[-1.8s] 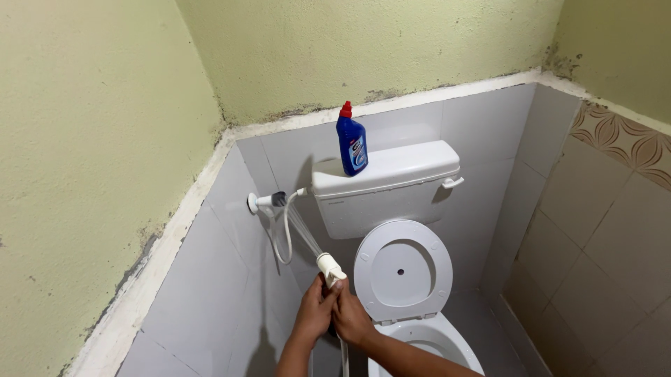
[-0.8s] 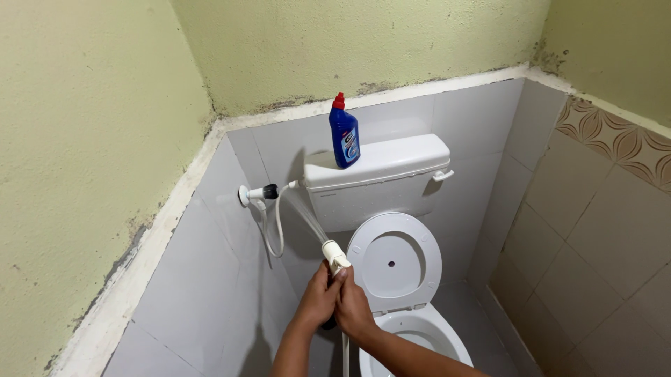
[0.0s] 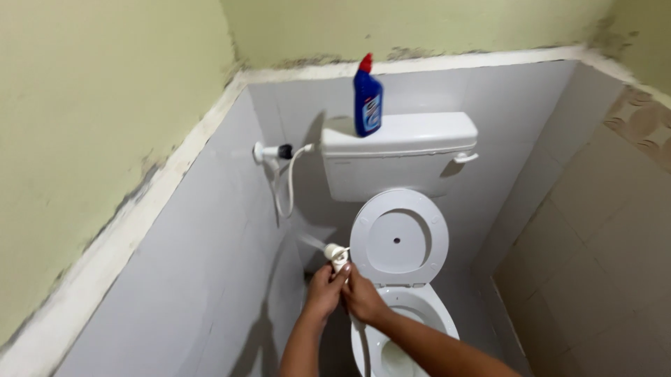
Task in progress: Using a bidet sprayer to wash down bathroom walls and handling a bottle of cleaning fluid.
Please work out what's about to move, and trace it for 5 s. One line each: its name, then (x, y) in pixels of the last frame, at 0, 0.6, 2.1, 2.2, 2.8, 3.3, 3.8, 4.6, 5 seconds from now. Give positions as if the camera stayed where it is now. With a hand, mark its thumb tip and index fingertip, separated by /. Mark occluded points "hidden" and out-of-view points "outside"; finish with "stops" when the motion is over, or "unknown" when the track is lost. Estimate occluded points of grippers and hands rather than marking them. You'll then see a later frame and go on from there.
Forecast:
white handheld bidet sprayer: (338, 258) (324, 346) outside outside outside outside outside outside outside
left hand: (348, 266)/(347, 272) (343, 354)/(328, 358) outside outside outside outside outside outside outside
right hand: (340, 277)/(342, 268) (342, 370)/(332, 366) outside outside outside outside outside outside outside

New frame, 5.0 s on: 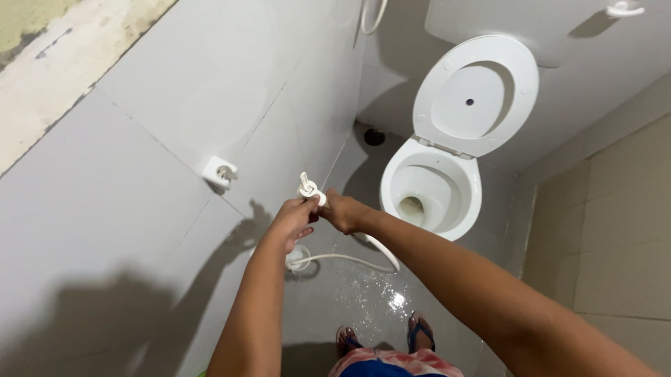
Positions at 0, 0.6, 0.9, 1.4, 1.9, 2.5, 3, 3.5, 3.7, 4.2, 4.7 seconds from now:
white handheld bidet sprayer: (311, 192) (385, 140) (384, 117) (367, 83) (365, 85) (359, 76) (328, 47) (178, 95) (165, 90) (188, 99) (209, 119)
left hand: (317, 196)/(320, 208) (377, 118)/(392, 139) (384, 92)/(392, 123) (392, 75)/(374, 91) (379, 76)/(377, 97) (387, 90)/(382, 76) (340, 32)/(350, 41) (190, 83)/(175, 72) (193, 80)/(170, 73) (219, 95)/(192, 98) (232, 122)/(212, 106)
right hand: (310, 207)/(329, 206) (378, 157)/(388, 152) (380, 138)/(391, 139) (366, 121)/(372, 113) (362, 129)/(365, 110) (353, 129)/(369, 96) (355, 95)/(364, 56) (245, 121)/(219, 77) (212, 130)/(191, 90) (209, 120)/(208, 111) (222, 139)/(217, 130)

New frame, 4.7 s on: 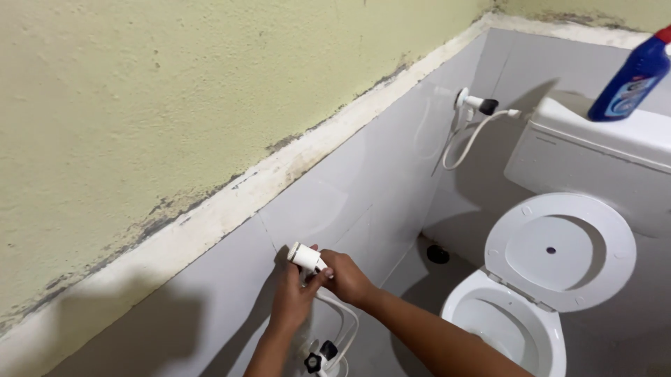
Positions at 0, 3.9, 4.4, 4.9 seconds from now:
blue cleaner bottle with red cap: (630, 81) (466, 162) (464, 164) (469, 167)
right hand: (315, 279)/(312, 269) (438, 192)/(448, 151) (438, 193)/(443, 152) (441, 186)/(452, 159)

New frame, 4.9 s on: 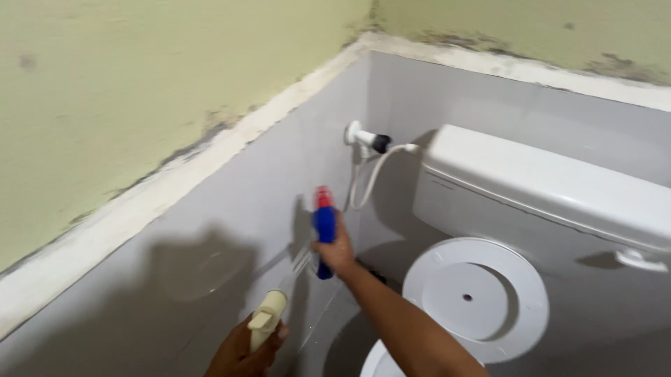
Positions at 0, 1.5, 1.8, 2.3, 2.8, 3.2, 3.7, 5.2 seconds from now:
white handheld bidet sprayer: hidden (255, 291) (249, 298) (295, 289) (301, 266) (283, 257) (272, 266) (271, 261)
blue cleaner bottle with red cap: (325, 232) (317, 234) (318, 226) (325, 220) (317, 222) (327, 225) (331, 214) (315, 235)
right hand: (313, 246)/(325, 210) (325, 239)/(318, 225) (322, 218)/(322, 216) (323, 215)/(335, 205) (312, 232)/(319, 209) (326, 227)/(328, 204) (339, 213)/(338, 201) (310, 234)/(314, 214)

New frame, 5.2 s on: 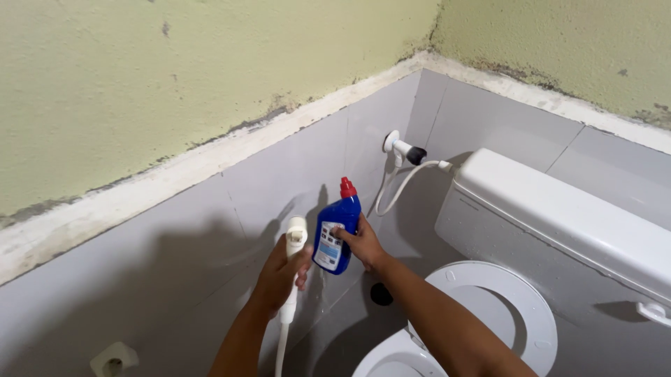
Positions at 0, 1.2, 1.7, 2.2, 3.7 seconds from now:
white handheld bidet sprayer: (296, 241) (102, 306) (115, 306) (144, 303) hidden
blue cleaner bottle with red cap: (338, 230) (305, 276) (279, 284) (253, 317) hidden
left hand: (308, 245)/(307, 248) (128, 322)/(124, 293) (130, 321)/(117, 304) (155, 321)/(143, 310) unknown
right hand: (334, 228)/(341, 211) (300, 278)/(322, 250) (274, 289)/(298, 258) (248, 332)/(268, 284) unknown

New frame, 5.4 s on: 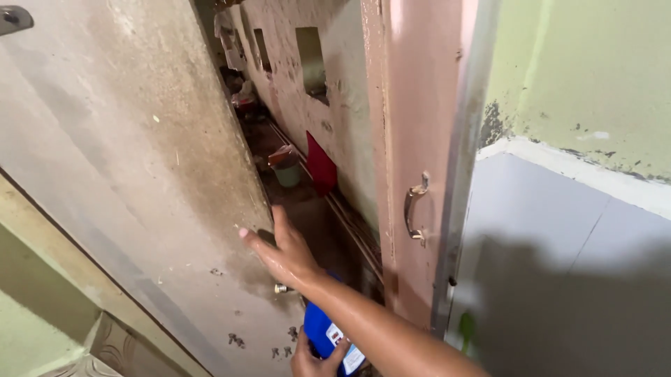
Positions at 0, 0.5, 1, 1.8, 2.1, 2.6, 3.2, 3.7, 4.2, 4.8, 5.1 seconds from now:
blue cleaner bottle with red cap: (333, 333) (303, 305) (276, 280) (278, 259) (266, 280) (283, 190) (304, 154) (308, 134) (304, 136) (308, 135) (291, 130)
stained beige door leaf: (147, 178) (89, 269) (89, 269) (89, 269) hidden hidden hidden hidden hidden hidden hidden

